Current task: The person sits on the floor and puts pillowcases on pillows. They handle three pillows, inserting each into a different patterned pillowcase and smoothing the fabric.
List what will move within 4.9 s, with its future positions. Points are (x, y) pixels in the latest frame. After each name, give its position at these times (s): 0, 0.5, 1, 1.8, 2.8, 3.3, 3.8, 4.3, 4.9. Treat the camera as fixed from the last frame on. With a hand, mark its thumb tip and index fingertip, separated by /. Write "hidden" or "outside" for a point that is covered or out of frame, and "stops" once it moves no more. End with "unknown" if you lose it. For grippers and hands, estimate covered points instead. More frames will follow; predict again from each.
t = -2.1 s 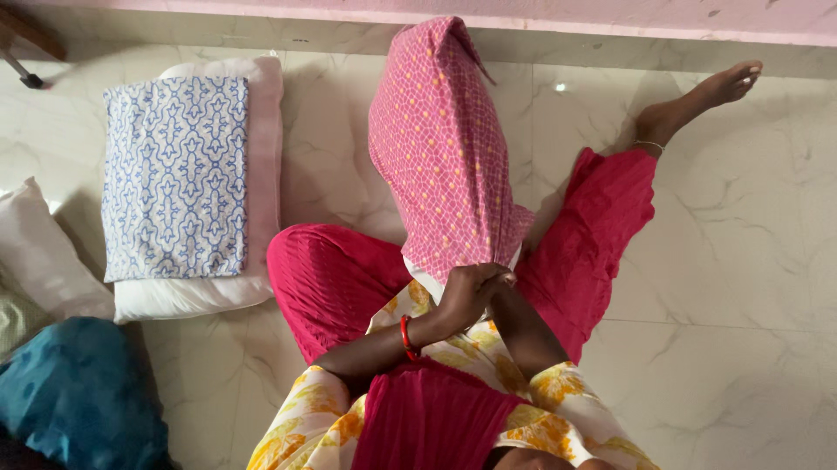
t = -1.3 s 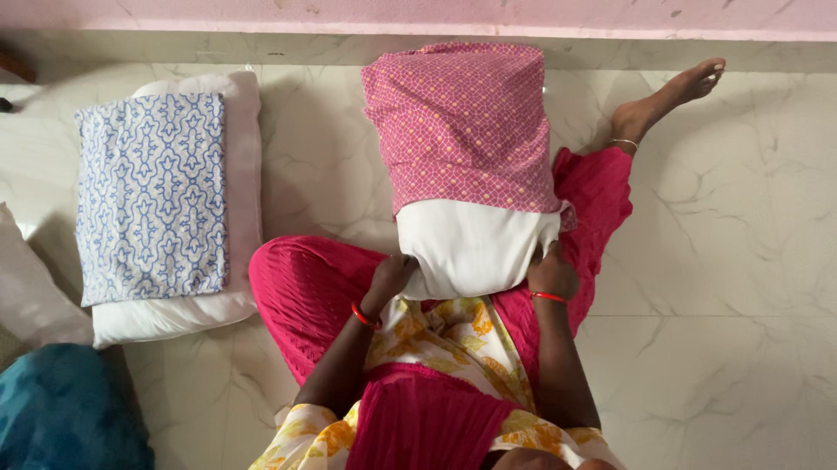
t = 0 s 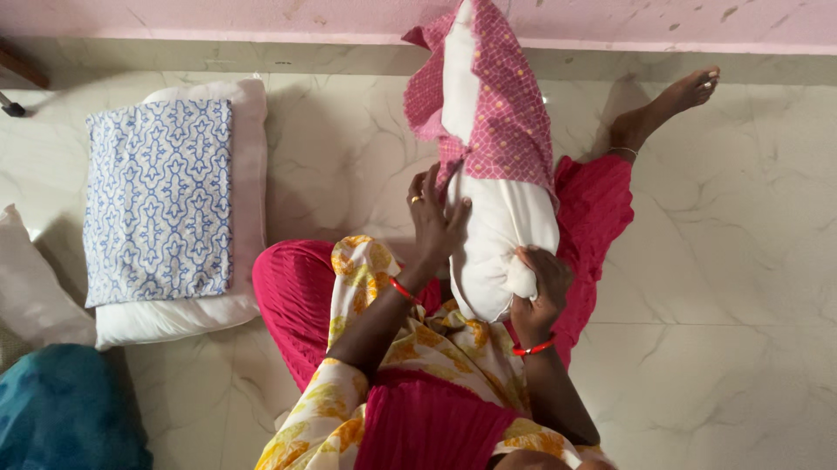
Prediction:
pink patterned pillowcase: (500, 107) (538, 102) (492, 145) (436, 143) (403, 123) (405, 150) (432, 142) (427, 138) (425, 143)
white pillow: (494, 185) (516, 155) (522, 133) (443, 169) (414, 163) hidden hidden hidden hidden
left hand: (466, 199)/(435, 166) (528, 195)/(538, 183) (528, 302)/(538, 301) (416, 240)/(413, 242) (422, 219)/(432, 188) (471, 280)/(486, 254) (493, 280)/(494, 249) (423, 270)/(414, 253) (452, 337)/(455, 329)
right hand: (521, 270)/(520, 252) (489, 280)/(501, 260) (501, 223)/(512, 201) (462, 252)/(463, 248) (445, 266)/(449, 247) (445, 260)/(457, 242) (496, 216)/(519, 205) (509, 206)/(530, 200) (503, 212)/(517, 206)

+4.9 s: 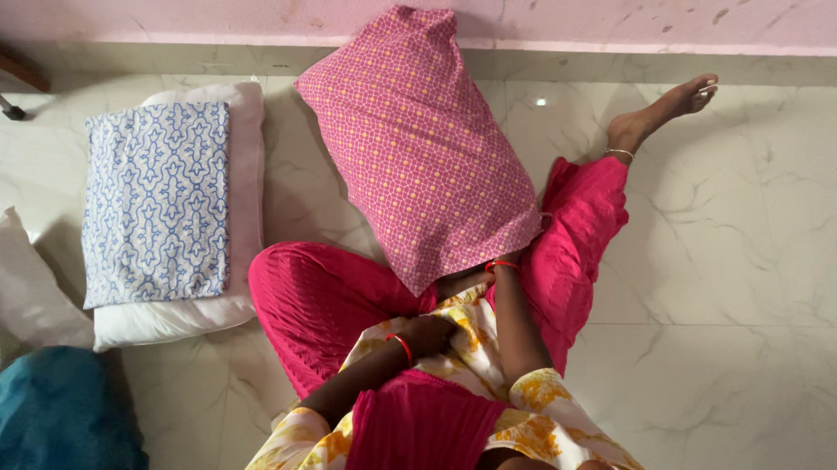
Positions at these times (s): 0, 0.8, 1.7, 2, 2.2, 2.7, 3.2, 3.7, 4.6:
pink patterned pillowcase: (418, 150) (403, 148) (442, 160) (490, 175) (489, 180) (469, 200) (487, 195) (482, 192) (465, 164)
white pillow: hidden hidden (442, 160) (470, 172) (489, 180) (488, 187) (487, 195) (482, 192) hidden
left hand: (450, 343)/(452, 335) (467, 264)/(484, 251) (466, 266)/(475, 255) (459, 282)/(467, 271) (430, 294)/(430, 287) (419, 260)/(426, 249) (465, 297)/(475, 289) (446, 276)/(452, 264) (418, 263)/(427, 253)
right hand: (497, 217)/(511, 211) (489, 236)/(498, 221) (557, 265)/(564, 265) (577, 292)/(587, 282) (553, 290)/(553, 283) (545, 236)/(558, 229) (471, 308)/(480, 288) (460, 313)/(451, 303) (569, 257)/(570, 235)

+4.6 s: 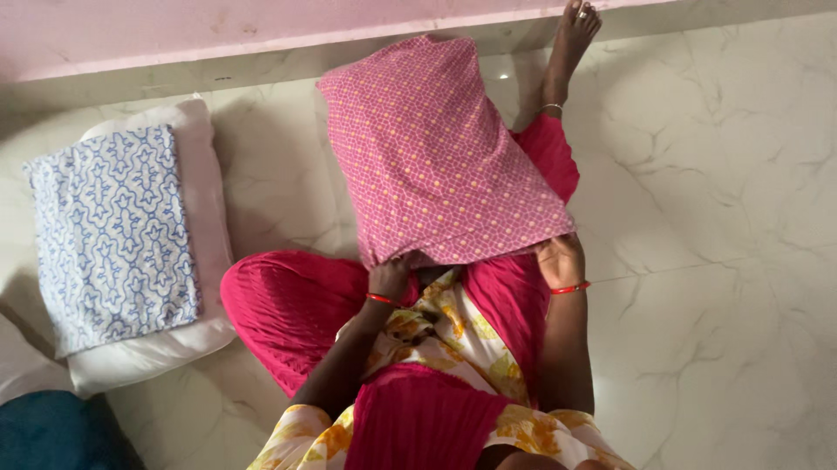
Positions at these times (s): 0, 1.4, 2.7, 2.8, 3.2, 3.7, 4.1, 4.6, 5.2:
pink patterned pillowcase: (435, 157) (424, 162) (413, 166) (413, 173) (426, 174) (423, 168) (424, 166) (431, 174) (440, 184)
left hand: (404, 263)/(411, 251) (472, 247)/(472, 247) (437, 319)/(438, 309) (435, 315)/(436, 304) (466, 319)/(468, 307) (459, 269)/(465, 251) (461, 278)/(464, 259) (471, 239)/(477, 222) (436, 317)/(445, 307)
right hand: (550, 235)/(547, 213) (501, 249)/(501, 245) (498, 261)/(521, 235) (470, 289)/(481, 258) (499, 254)/(486, 236) (501, 259)/(498, 251) (479, 270)/(470, 251) (464, 275)/(460, 273) (520, 306)/(518, 295)

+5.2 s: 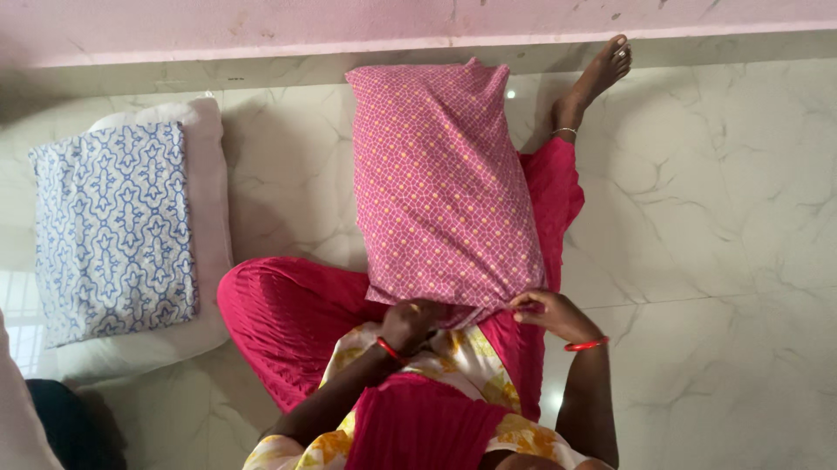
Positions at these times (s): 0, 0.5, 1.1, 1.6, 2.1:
pink patterned pillowcase: (445, 187) (447, 180) (397, 142) (420, 169) (415, 166)
left hand: (433, 317)/(443, 308) (433, 293)/(430, 290) (442, 260)/(440, 251) (409, 251)/(410, 238) (315, 187)/(281, 195)
right hand: (516, 310)/(514, 300) (509, 243)/(515, 236) (426, 269)/(417, 255) (516, 216)/(521, 211) (526, 188)/(547, 175)

